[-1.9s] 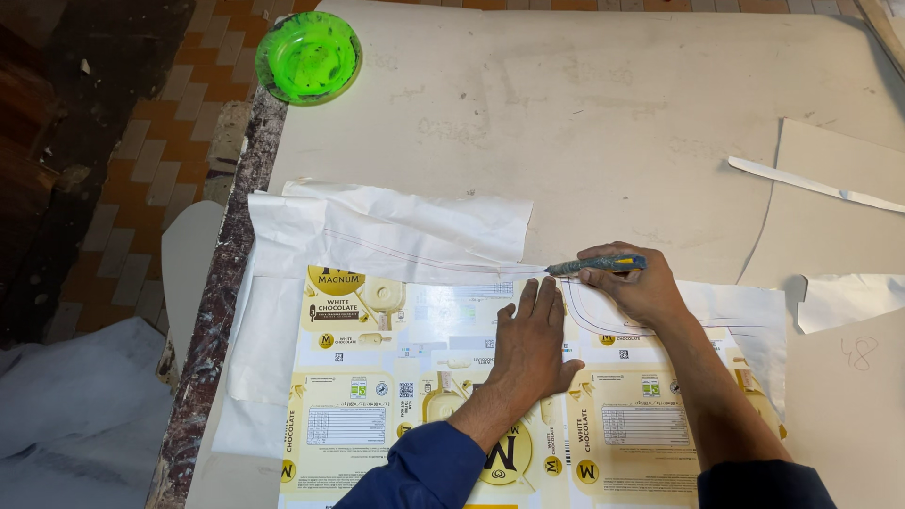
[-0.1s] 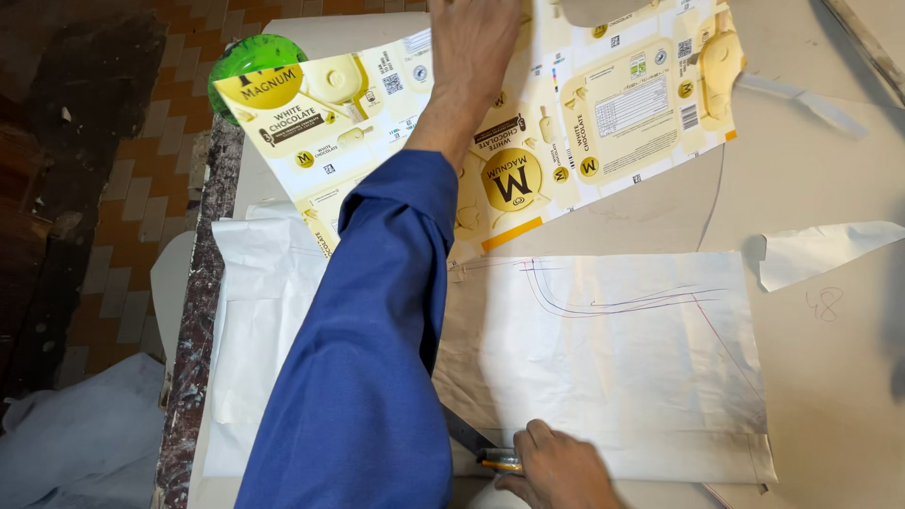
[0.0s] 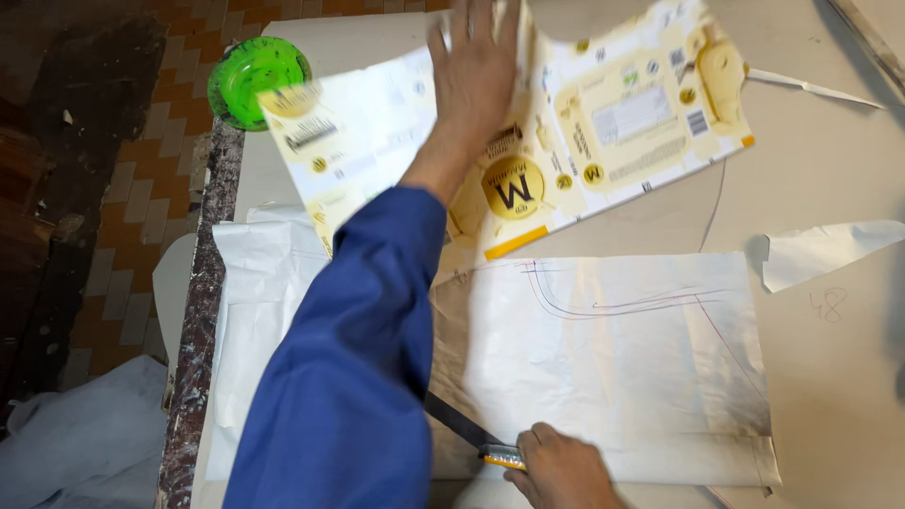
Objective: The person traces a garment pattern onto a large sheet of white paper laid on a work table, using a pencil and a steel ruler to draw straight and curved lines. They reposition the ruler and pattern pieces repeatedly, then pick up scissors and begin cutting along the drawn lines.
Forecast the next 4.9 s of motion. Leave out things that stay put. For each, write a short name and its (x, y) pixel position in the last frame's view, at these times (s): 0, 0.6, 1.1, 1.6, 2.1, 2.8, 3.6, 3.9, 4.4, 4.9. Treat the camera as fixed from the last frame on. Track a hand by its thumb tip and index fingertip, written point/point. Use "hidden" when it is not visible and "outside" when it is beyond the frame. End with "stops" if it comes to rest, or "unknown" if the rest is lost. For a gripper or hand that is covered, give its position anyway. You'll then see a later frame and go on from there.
bunch of pens and yellow pencil: (506, 458) (633, 478) (639, 439) (631, 436) (639, 470) (640, 483) (639, 474) (636, 472) (628, 462) (596, 465)
steel ruler: (464, 427) (548, 428) (583, 376) (574, 371) (569, 369) (566, 368) (568, 365) (571, 368) (571, 363) (573, 352)
right hand: (511, 481)/(532, 455) (634, 481)/(634, 460) (610, 452)/(615, 445) (602, 447)/(606, 448) (604, 474)/(618, 487) (603, 482)/(626, 497) (598, 481)/(628, 493) (601, 482)/(629, 491) (599, 478)/(628, 482) (596, 478)/(604, 467)

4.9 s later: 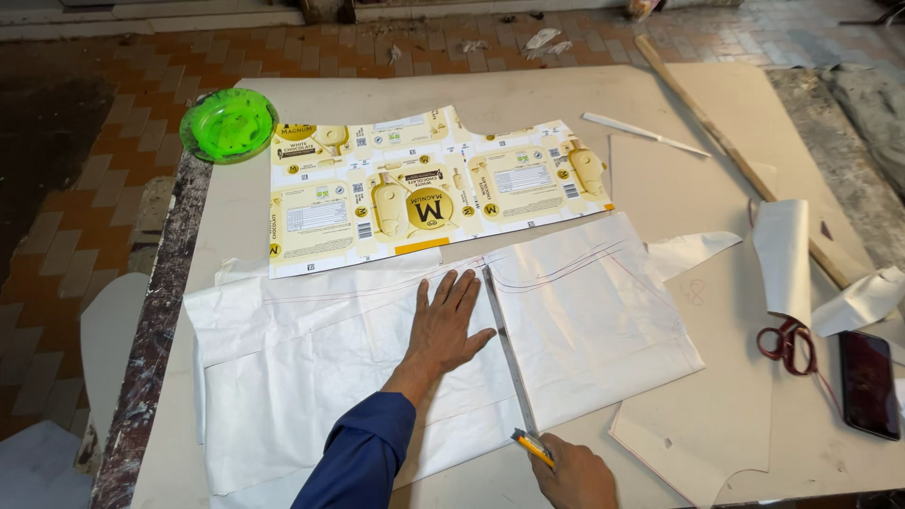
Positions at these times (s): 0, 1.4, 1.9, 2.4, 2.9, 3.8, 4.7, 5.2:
bunch of pens and yellow pencil: (534, 448) (671, 507) (670, 503) outside outside (659, 506) (659, 505) (669, 504)
steel ruler: (509, 351) (607, 409) (607, 408) (608, 412) (606, 412) (605, 400) stops
left hand: (492, 332)/(477, 279) (584, 398)/(591, 357) (600, 401)/(597, 357) (602, 405)/(597, 363) (600, 404)/(592, 360) (599, 401)/(588, 352) (603, 410)/(585, 351) (611, 430)/(586, 352)
right hand: (534, 458)/(542, 451) (640, 500)/outside (639, 495)/outside (647, 504)/outside (648, 502)/outside outside/(660, 494) (637, 505)/(657, 486) (637, 508)/(665, 491)

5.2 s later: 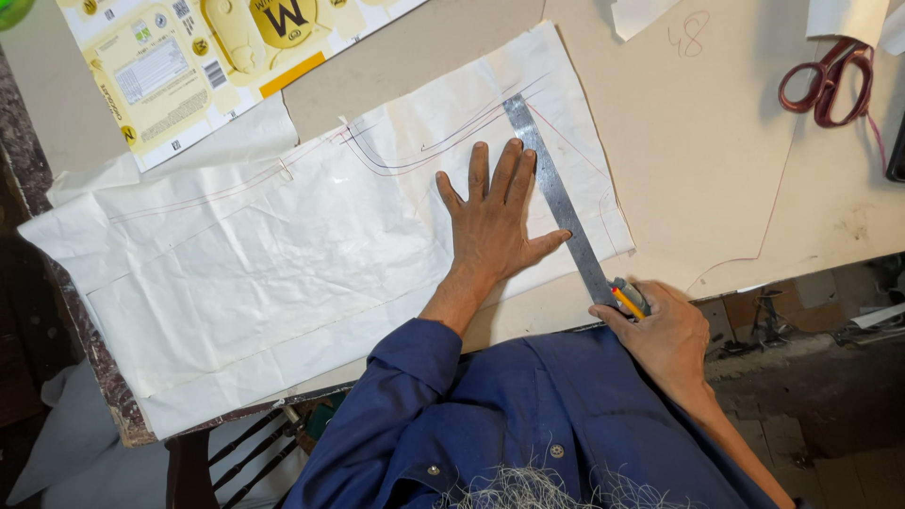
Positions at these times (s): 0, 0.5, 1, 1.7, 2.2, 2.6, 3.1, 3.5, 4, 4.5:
bunch of pens and yellow pencil: (631, 300) (632, 300) (632, 301) (632, 298) (631, 299) (632, 298) (631, 292) (618, 300) (744, 185) (616, 97)
steel ruler: (561, 205) (561, 204) (561, 204) (561, 202) (562, 204) (563, 206) (565, 199) (586, 200) (669, 110) (669, 110)
left hand: (567, 238)/(529, 154) (571, 237)/(531, 156) (571, 238)/(532, 156) (572, 235)/(531, 155) (572, 233)/(536, 159) (569, 236)/(534, 159) (570, 233)/(537, 155) (566, 219)/(528, 150) (558, 214)/(522, 145) (560, 210)/(520, 145)
right hand: (593, 310)/(630, 287) (594, 311)/(631, 287) (592, 314)/(631, 286) (594, 310)/(627, 290) (597, 314)/(625, 288) (596, 315)/(625, 290) (596, 312)/(637, 303) (602, 307)/(619, 298) (705, 187)/(718, 190) (592, 96)/(584, 78)

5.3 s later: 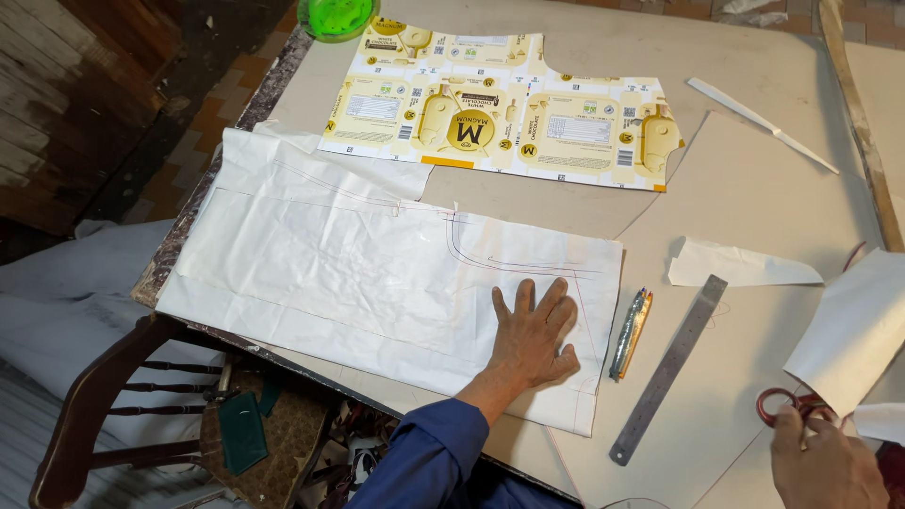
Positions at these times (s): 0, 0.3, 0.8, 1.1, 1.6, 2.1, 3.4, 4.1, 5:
large white marked sheet: (396, 283) (396, 283) (391, 277) (361, 253) (335, 247) stops
red-handled scissors: (809, 406) (809, 410) (640, 491) (586, 472) (538, 414) (544, 411) (541, 392) (531, 384) (513, 358)
left hand: (568, 352)/(566, 307) (584, 354)/(574, 298) (567, 333)/(561, 286) (544, 285)/(535, 244) (531, 292)/(527, 249) (537, 294)/(530, 248) (529, 284)/(527, 246) (495, 348)/(520, 309) (490, 340)/(516, 307)
right hand: (788, 407)/(816, 423) (787, 385)/(789, 399) (656, 465)/(640, 471) (599, 477)/(587, 497) (531, 433)/(534, 472) (536, 429)/(544, 471) (527, 410)/(538, 451) (520, 399)/(526, 442) (505, 373)/(506, 405)

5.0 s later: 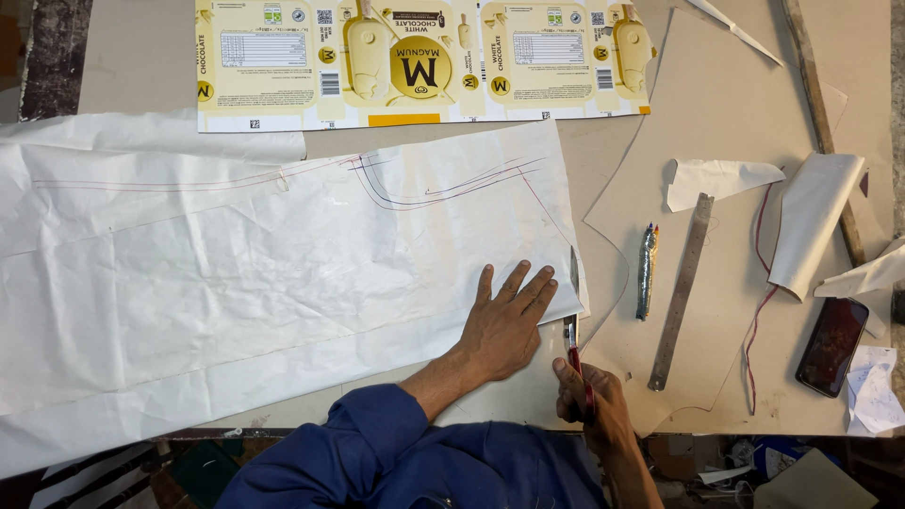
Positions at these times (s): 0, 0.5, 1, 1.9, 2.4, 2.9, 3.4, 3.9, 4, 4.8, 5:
large white marked sheet: (283, 276) (283, 276) (283, 276) (259, 282) (275, 286) stops
red-handled scissors: (573, 346) (552, 337) (530, 315) (593, 372) (604, 381) (596, 375) (591, 364) (584, 349) (581, 341) (575, 323) (568, 308)
left hand: (530, 328)/(549, 283) (527, 321)/(549, 286) (526, 311)/(545, 282) (510, 392)/(531, 354) (510, 338)/(511, 300) (524, 334)/(518, 292) stops
right hand: (560, 360)/(565, 389) (533, 352)/(534, 376) (506, 339)/(495, 349) (597, 393)/(598, 421) (600, 401)/(614, 429) (590, 399)/(604, 427) (583, 384)/(600, 413) (574, 368)/(591, 396) (572, 360)/(590, 389) (559, 335)/(572, 359) (557, 323)/(574, 352)

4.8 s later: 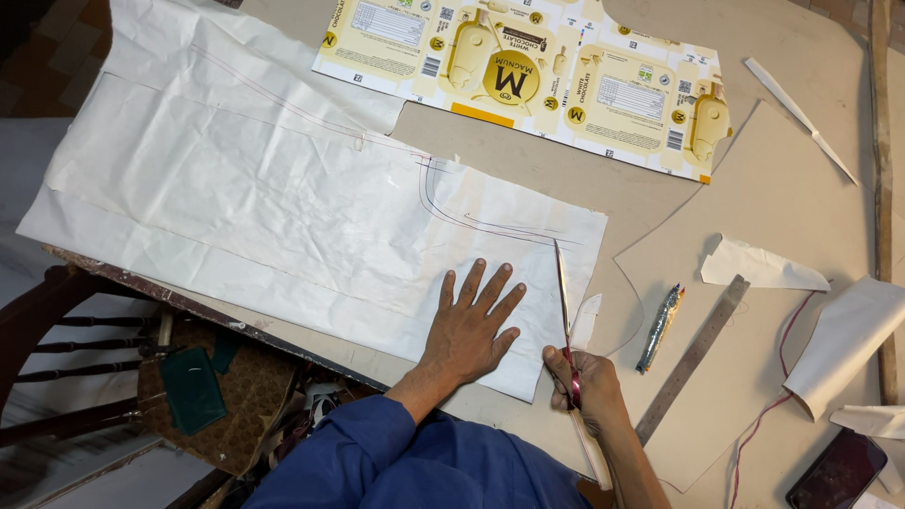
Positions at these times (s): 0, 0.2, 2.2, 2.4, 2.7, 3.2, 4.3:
large white marked sheet: (320, 208) (320, 208) (399, 190) (439, 179) (580, 105) (722, 156) (478, 72)
red-handled scissors: (568, 339) (566, 322) hidden hidden hidden hidden (536, 307)
left hand: (517, 333)/(522, 287) (516, 333)/(522, 287) (278, 292)/(294, 261) (302, 224)/(315, 192) outside outside (430, 313)/(474, 277)

